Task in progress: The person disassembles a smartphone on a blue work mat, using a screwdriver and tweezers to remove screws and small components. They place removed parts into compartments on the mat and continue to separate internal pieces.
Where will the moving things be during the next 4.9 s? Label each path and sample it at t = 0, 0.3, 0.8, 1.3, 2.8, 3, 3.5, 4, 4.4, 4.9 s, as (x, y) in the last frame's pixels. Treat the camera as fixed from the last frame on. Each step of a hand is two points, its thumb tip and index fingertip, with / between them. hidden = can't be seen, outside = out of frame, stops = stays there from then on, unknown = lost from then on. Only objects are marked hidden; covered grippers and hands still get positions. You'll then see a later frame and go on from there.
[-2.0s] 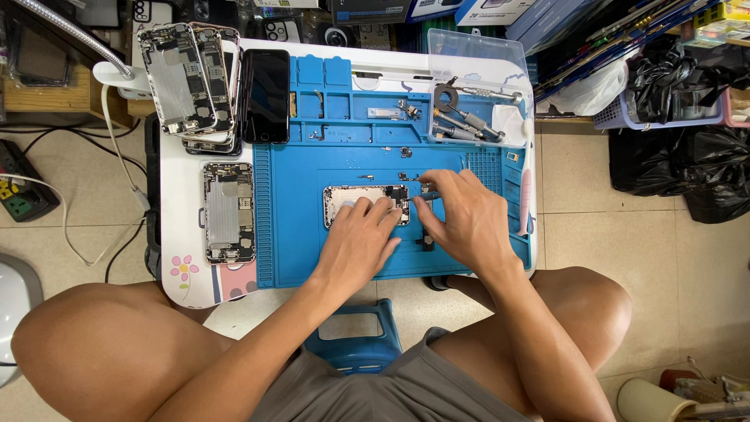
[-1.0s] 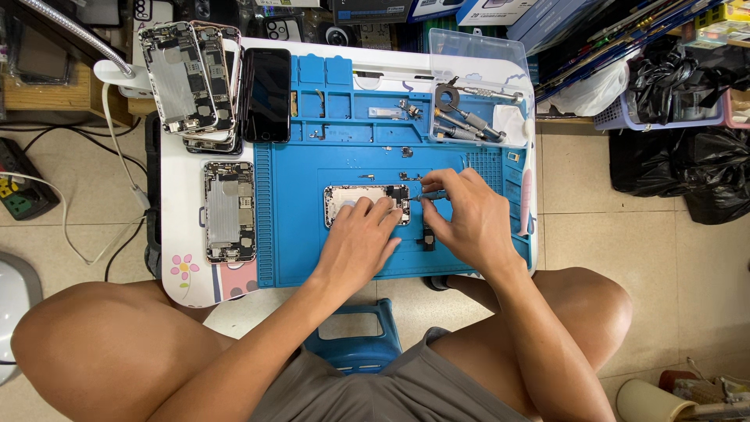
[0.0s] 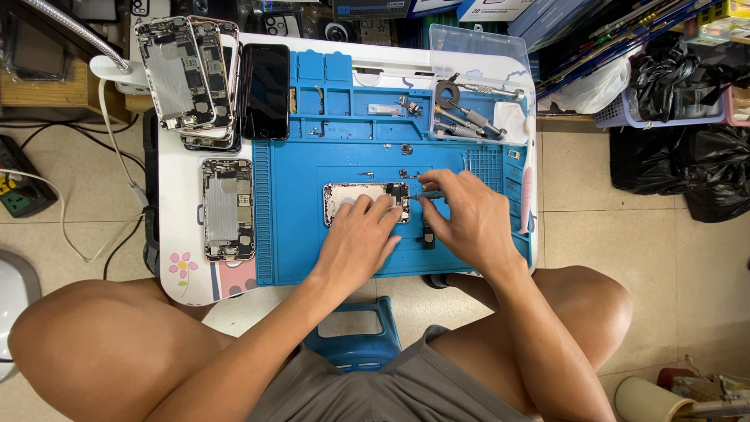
light blue precision screwdriver: (434, 193) (436, 192) (451, 189) (456, 182) (487, 116) stops
metal tweezers: (466, 163) (466, 163) (466, 163) (466, 163) (466, 163) (470, 170) (456, 206) (467, 223) (451, 235) (445, 236)
left hand: (398, 236)/(399, 214) (397, 236)/(399, 215) (393, 205)/(394, 198) (390, 203)/(394, 201) (397, 211)/(400, 208) (399, 211)/(403, 210) (382, 195)/(386, 193) (389, 203)/(392, 200) stops
right hand: (422, 196)/(423, 183) (424, 195)/(423, 179) (439, 189)/(444, 172) (444, 181)/(452, 164) (460, 172)/(468, 159) (467, 176)/(464, 163) (472, 185)/(460, 173) (424, 213)/(420, 203) (416, 215)/(407, 216) (415, 216)/(405, 216)

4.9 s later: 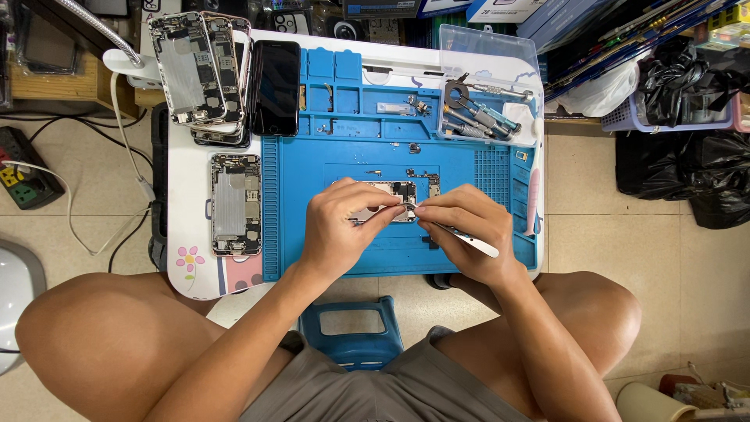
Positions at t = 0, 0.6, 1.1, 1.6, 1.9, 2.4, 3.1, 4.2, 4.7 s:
light blue precision screwdriver: (497, 116) (497, 116) (497, 116) (497, 116) (497, 116) (497, 116) (497, 116) (495, 112) (499, 134)
metal tweezers: (459, 233) (454, 233) (426, 258) (425, 254) (425, 254) (448, 255) (481, 175) stops
left hand: (399, 205)/(403, 201) (383, 206)/(392, 198) (384, 215)/(384, 210) (383, 217)/(382, 214) (383, 217)/(381, 215) (381, 216)/(383, 213) (404, 234)/(405, 207) (410, 238)/(407, 201) (410, 240)/(407, 205)
right hand: (424, 215)/(414, 215) (418, 220)/(414, 223) (409, 250)/(405, 248) (410, 247)/(401, 244) (408, 247)/(400, 244) (416, 242)/(416, 238) (473, 185)/(470, 165) (492, 120)/(501, 115) (484, 124)/(484, 126)

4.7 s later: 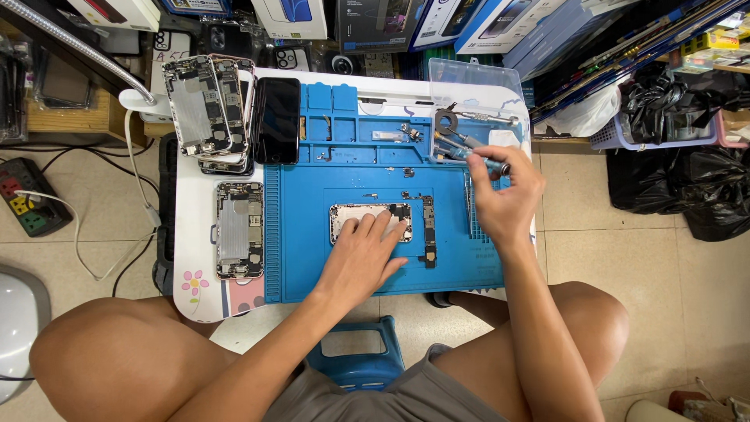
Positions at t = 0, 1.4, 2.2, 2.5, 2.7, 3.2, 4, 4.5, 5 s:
light blue precision screwdriver: (483, 161) (436, 222) (423, 218) (424, 218) (424, 218) (425, 219) (426, 222) (427, 220) (440, 216)
right hand: (471, 150)/(472, 151) (422, 220)/(427, 218) (417, 213)/(417, 207) (421, 215)/(420, 208) (419, 216)/(416, 210) (420, 214)/(416, 207) (420, 216)/(418, 208) (419, 221)/(418, 209) (433, 212)/(434, 200)

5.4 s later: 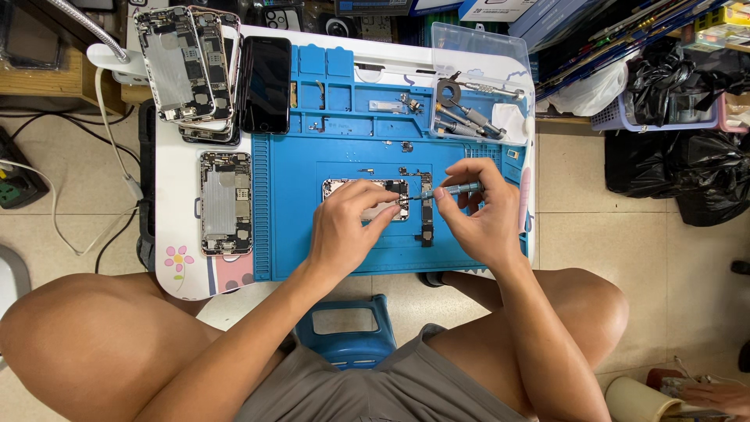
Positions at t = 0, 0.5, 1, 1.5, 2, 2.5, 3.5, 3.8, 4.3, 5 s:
light blue precision screwdriver: (452, 190) (479, 166) (495, 115) (489, 118) stops
metal tweezers: (468, 155) (468, 155) (468, 155) (468, 155) (479, 153) (469, 234) (523, 257) (513, 256) (506, 257) (470, 242)
left hand: (393, 207)/(397, 199) (389, 202)/(394, 199) (390, 202)/(393, 202) (386, 200)/(390, 198) (385, 196)/(387, 194) (377, 188)/(379, 185) (389, 205)/(388, 200) (391, 205)/(390, 202) (393, 207)/(391, 201) (373, 204)/(382, 194)
right hand: (440, 189)/(449, 175) (469, 156)/(475, 156) (492, 116)/(489, 106) (493, 122)/(489, 123) (462, 171)/(455, 165) (433, 195)/(424, 191) (421, 218)/(415, 217) stops

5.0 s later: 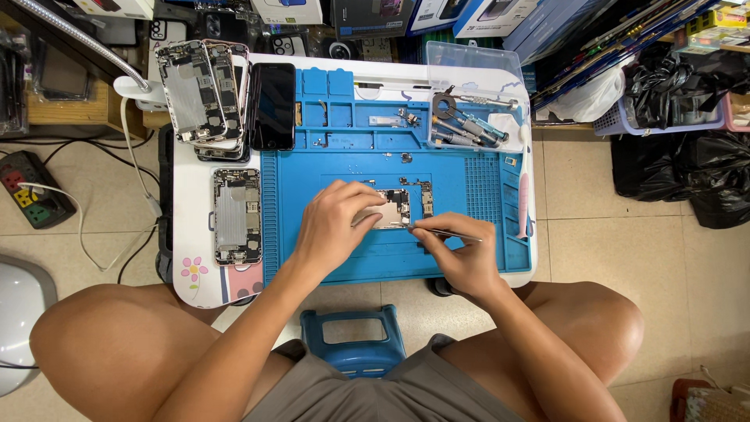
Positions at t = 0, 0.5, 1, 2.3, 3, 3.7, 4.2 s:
metal tweezers: (445, 233) (410, 248) (408, 248) (451, 175) (461, 188) (456, 188) (463, 188)
left hand: (375, 212)/(383, 203) (374, 221)/(376, 210) (374, 223)/(378, 211) (375, 220)/(377, 215) (379, 229)/(374, 218) (379, 225)/(381, 214) (393, 244)/(389, 214)
right hand: (416, 228)/(410, 226) (398, 248)/(392, 244) (397, 246)/(391, 244) (430, 169)/(426, 164) (450, 184)/(442, 178) (453, 201)/(450, 191) (459, 189)/(454, 185)

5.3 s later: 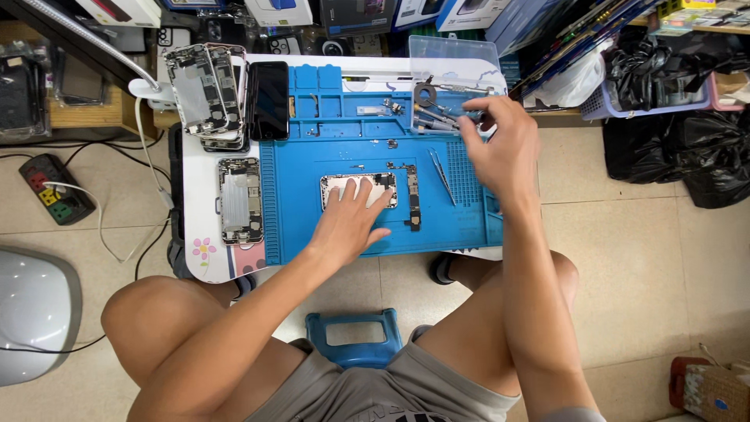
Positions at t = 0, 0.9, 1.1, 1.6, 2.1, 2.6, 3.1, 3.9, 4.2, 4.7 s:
light blue precision screwdriver: (471, 115) (417, 173) (414, 172) (415, 172) (408, 170) (407, 168) (408, 170) (405, 173) stops
left hand: (390, 230)/(388, 193) (397, 235)/(388, 194) (396, 238)/(389, 195) (397, 235)/(389, 194) (396, 235)/(389, 193) (396, 237)/(386, 195) (395, 236)/(385, 190) (398, 240)/(388, 195) stops
right hand: (463, 120)/(465, 110) (406, 170)/(409, 173) (405, 170)/(409, 172) (405, 170)/(408, 172) (406, 166)/(406, 166) (404, 167)/(405, 160) (406, 171)/(401, 165) (396, 170)/(402, 165) (402, 170)/(403, 167) (408, 176)/(404, 169)

